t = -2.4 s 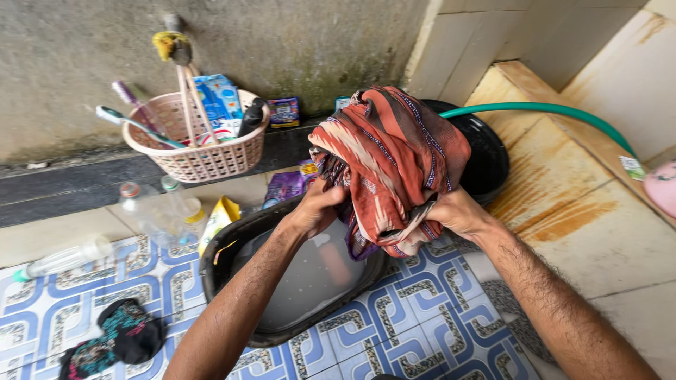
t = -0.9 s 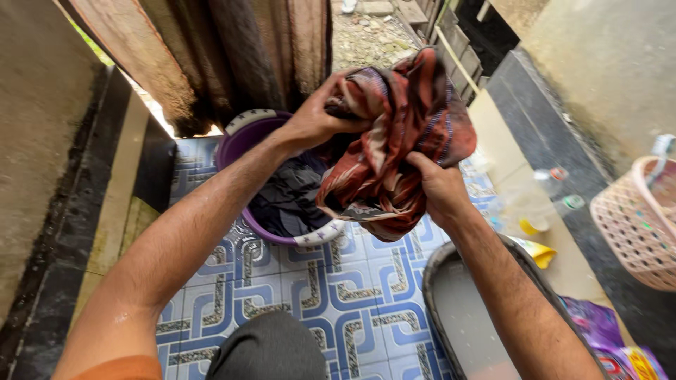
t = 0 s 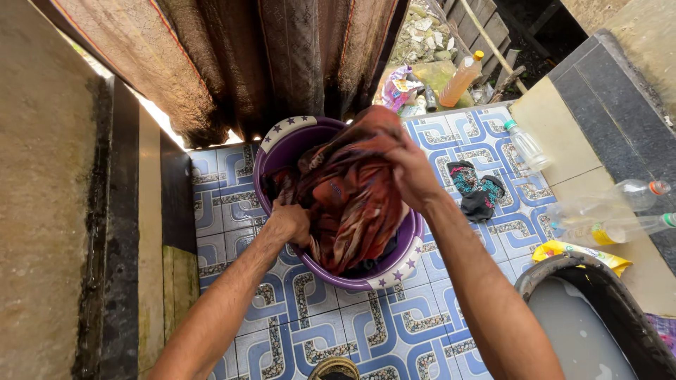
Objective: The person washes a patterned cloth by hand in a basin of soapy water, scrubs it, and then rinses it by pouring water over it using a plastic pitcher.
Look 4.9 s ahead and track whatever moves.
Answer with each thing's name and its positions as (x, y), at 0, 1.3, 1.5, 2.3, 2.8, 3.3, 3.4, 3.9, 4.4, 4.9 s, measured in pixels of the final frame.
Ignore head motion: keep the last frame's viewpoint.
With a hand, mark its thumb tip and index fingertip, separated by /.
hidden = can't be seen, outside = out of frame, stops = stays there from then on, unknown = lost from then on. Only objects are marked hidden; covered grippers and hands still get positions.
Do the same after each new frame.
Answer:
red-orange patterned cloth: (349, 195) (354, 204) (350, 201) (361, 171) stops
small purple Molto sachet: outside outside outside outside outside outside outside outside outside (505, 251)
left hand: (305, 252)/(307, 226) (317, 194)/(326, 187) (322, 165)/(338, 148) (422, 196)/(428, 185) (613, 307)/(624, 294) outside outside outside (613, 316)/(609, 303) (390, 258)/(382, 254)
right hand: (387, 146)/(381, 123) (369, 235)/(367, 198) (362, 254)/(364, 201) (442, 264)/(442, 222) outside outside outside outside outside (506, 265)/(497, 255)

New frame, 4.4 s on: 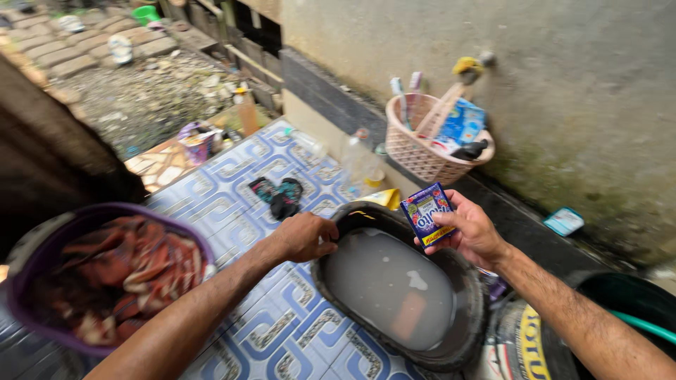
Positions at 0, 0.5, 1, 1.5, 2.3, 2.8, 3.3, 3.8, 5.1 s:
red-orange patterned cloth: (121, 277) (121, 277) (121, 277) (121, 277) (114, 283) (99, 289) (115, 283) (75, 282) (97, 291)
small purple Molto sachet: (429, 214) (201, 247) (102, 265) (65, 236) (121, 251) (68, 222) (154, 231) (70, 246) (76, 246)
left hand: (331, 247)/(332, 238) (170, 303)/(164, 303) (63, 298)/(63, 301) (56, 281)/(61, 280) (112, 293)/(109, 290) (75, 347)/(69, 337) (138, 294)/(152, 254) (28, 271)/(7, 244) (172, 318)/(166, 271)
right hand: (438, 216)/(431, 200) (191, 261)/(195, 255) (91, 277)/(92, 264) (56, 242)/(64, 234) (113, 249)/(123, 247) (56, 217)/(68, 222) (143, 229)/(156, 228) (66, 238)/(70, 239) (73, 243)/(65, 244)

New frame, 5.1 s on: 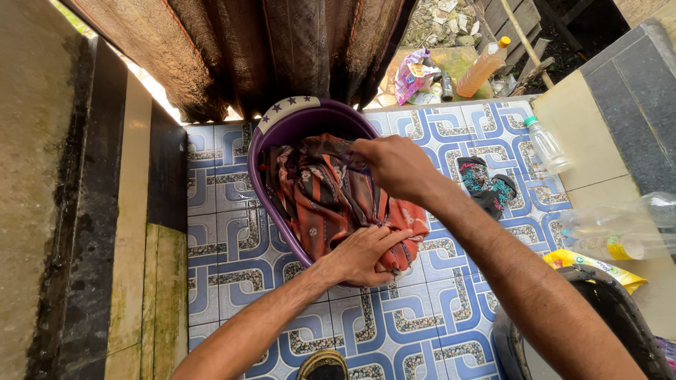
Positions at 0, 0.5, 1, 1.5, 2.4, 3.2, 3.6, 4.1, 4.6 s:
red-orange patterned cloth: (340, 206) (347, 209) (355, 209) (339, 220) (341, 222) (342, 217) (346, 212) (343, 194) (349, 187)
small purple Molto sachet: (359, 160) (374, 176) (404, 136) (394, 183) (306, 157) (378, 183) (397, 178) (381, 154) (395, 186)
left hand: (390, 277)/(410, 231) (335, 232)/(328, 231) (368, 211)/(391, 183) (314, 259)/(303, 243) (328, 213)/(291, 174) (360, 286)/(363, 230) (342, 188)/(340, 163) (340, 222)/(336, 197) (373, 193)/(364, 164)
right hand: (370, 161)/(359, 156) (391, 178)/(378, 174) (411, 131)/(410, 136) (405, 182)/(395, 178) (323, 151)/(301, 140) (391, 181)/(369, 176) (411, 178)/(390, 171) (385, 151)/(377, 145) (393, 184)/(387, 172)

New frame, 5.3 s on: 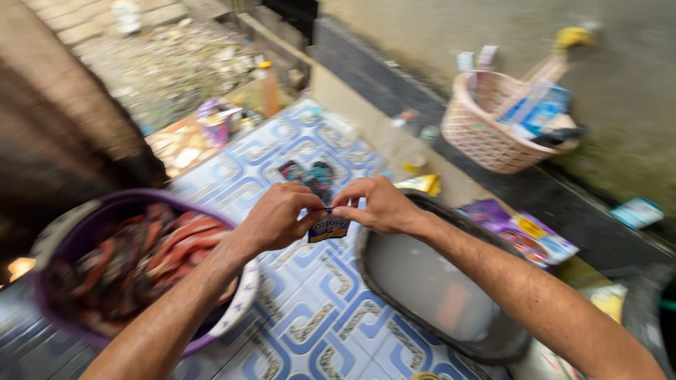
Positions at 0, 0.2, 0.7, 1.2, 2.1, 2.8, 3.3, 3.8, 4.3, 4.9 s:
small purple Molto sachet: (328, 225) (400, 228) (568, 172) (504, 193) (240, 210) (146, 237) (203, 225) (247, 222) (385, 222) (540, 158)
left hand: (322, 217)/(320, 213) (398, 218)/(393, 215) (509, 222)/(501, 213) (496, 199)/(488, 206) (249, 237)/(260, 247) (117, 263)/(130, 269) (151, 248)/(161, 253) (227, 217)/(223, 201) (388, 201)/(378, 197) (499, 188)/(483, 191)
right hand: (336, 215)/(333, 207) (410, 219)/(409, 213) (580, 166)/(581, 161) (523, 187)/(512, 186) (239, 206)/(241, 213) (137, 233)/(164, 231) (194, 224)/(210, 225) (253, 222)/(249, 223) (395, 211)/(393, 204) (555, 157)/(552, 154)

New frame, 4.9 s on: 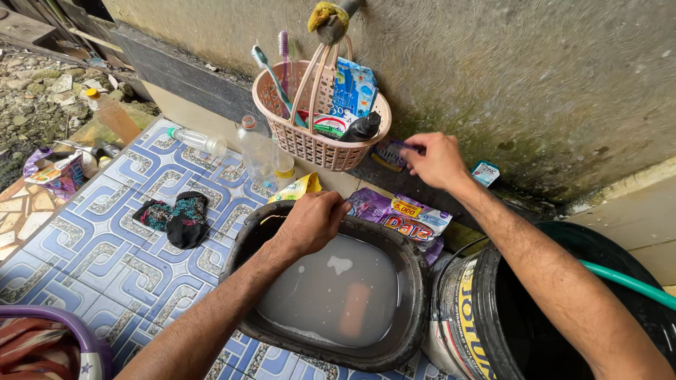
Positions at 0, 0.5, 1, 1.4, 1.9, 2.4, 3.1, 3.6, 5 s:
red-orange patterned cloth: (37, 350) (37, 350) (37, 350) (37, 350) (37, 350) outside outside outside outside
small purple Molto sachet: (392, 155) (391, 132) (393, 144) hidden hidden hidden hidden hidden hidden
left hand: (348, 207)/(337, 212) (348, 214)/(336, 218) (340, 224)/(329, 229) (270, 258)/(261, 257) outside/(24, 379) outside outside outside outside
right hand: (403, 151)/(402, 148) (386, 123)/(396, 121) (382, 158)/(405, 151) (298, 241)/(314, 233) outside/(64, 370) outside outside outside outside

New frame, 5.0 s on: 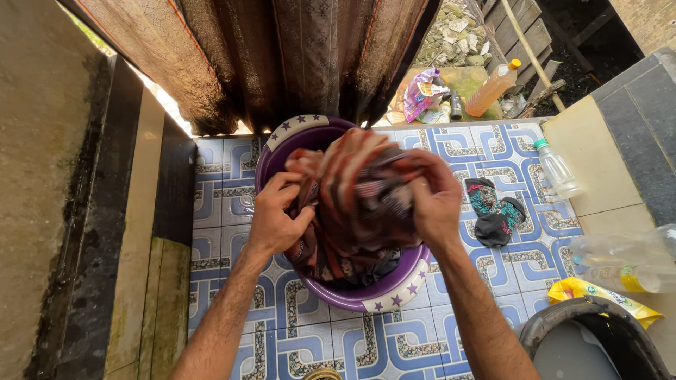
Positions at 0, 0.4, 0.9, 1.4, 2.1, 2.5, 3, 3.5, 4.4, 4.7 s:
red-orange patterned cloth: (354, 203) (343, 208) (338, 219) (358, 228) (344, 214) (335, 244) (343, 205) (346, 203) (352, 201) (349, 215)
left hand: (313, 209)/(307, 197) (361, 225)/(364, 201) (333, 202)/(336, 189) (307, 171)/(303, 159) (338, 239)/(338, 212) (339, 185)/(347, 199) (336, 225)/(333, 193) (317, 197)/(316, 184) (336, 187)/(346, 181) (340, 242)/(339, 190)
right hand: (412, 177)/(405, 158) (341, 266)/(334, 240) (361, 216)/(358, 209) (409, 160)/(395, 152) (352, 250)/(345, 221) (389, 212)/(371, 181) (356, 232)/(357, 195) (375, 221)/(363, 199) (387, 220)/(388, 214) (365, 225)/(374, 187)

